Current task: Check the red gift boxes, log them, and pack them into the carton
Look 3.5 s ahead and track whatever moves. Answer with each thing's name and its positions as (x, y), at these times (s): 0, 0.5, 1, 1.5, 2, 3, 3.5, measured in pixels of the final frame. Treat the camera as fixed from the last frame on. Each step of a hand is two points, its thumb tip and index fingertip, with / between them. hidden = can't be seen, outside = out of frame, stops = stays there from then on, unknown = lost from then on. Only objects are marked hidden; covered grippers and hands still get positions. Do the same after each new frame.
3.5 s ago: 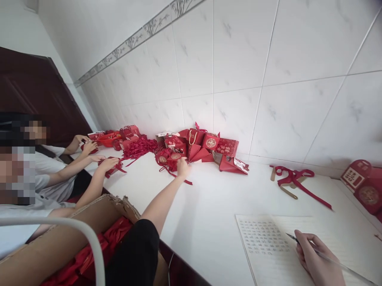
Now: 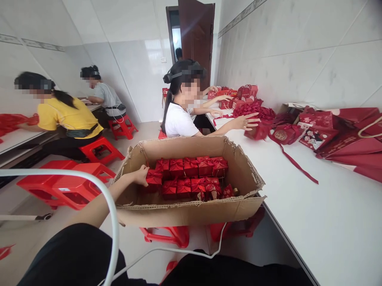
small red gift box with gold emblem: (153, 180) (159, 185) (164, 184) hidden hidden hidden hidden
left hand: (147, 186)/(152, 170) (158, 194)/(156, 181) (202, 168)/(194, 165) outside outside outside outside

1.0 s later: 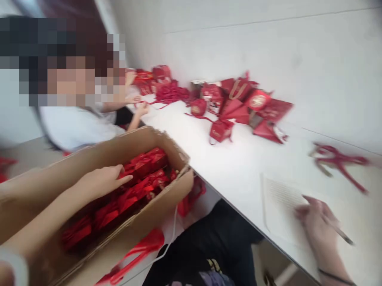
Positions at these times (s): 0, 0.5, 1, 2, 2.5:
clear pen with black cap: (331, 225) (357, 231) (347, 223) (344, 220) (350, 220)
left hand: (133, 177)/(123, 178) (289, 181)/(284, 181) (302, 186)/(300, 189) stops
right hand: (309, 195)/(301, 199) (326, 201)/(316, 209) (305, 194)/(314, 209) (303, 199)/(317, 213) (306, 201)/(319, 213)

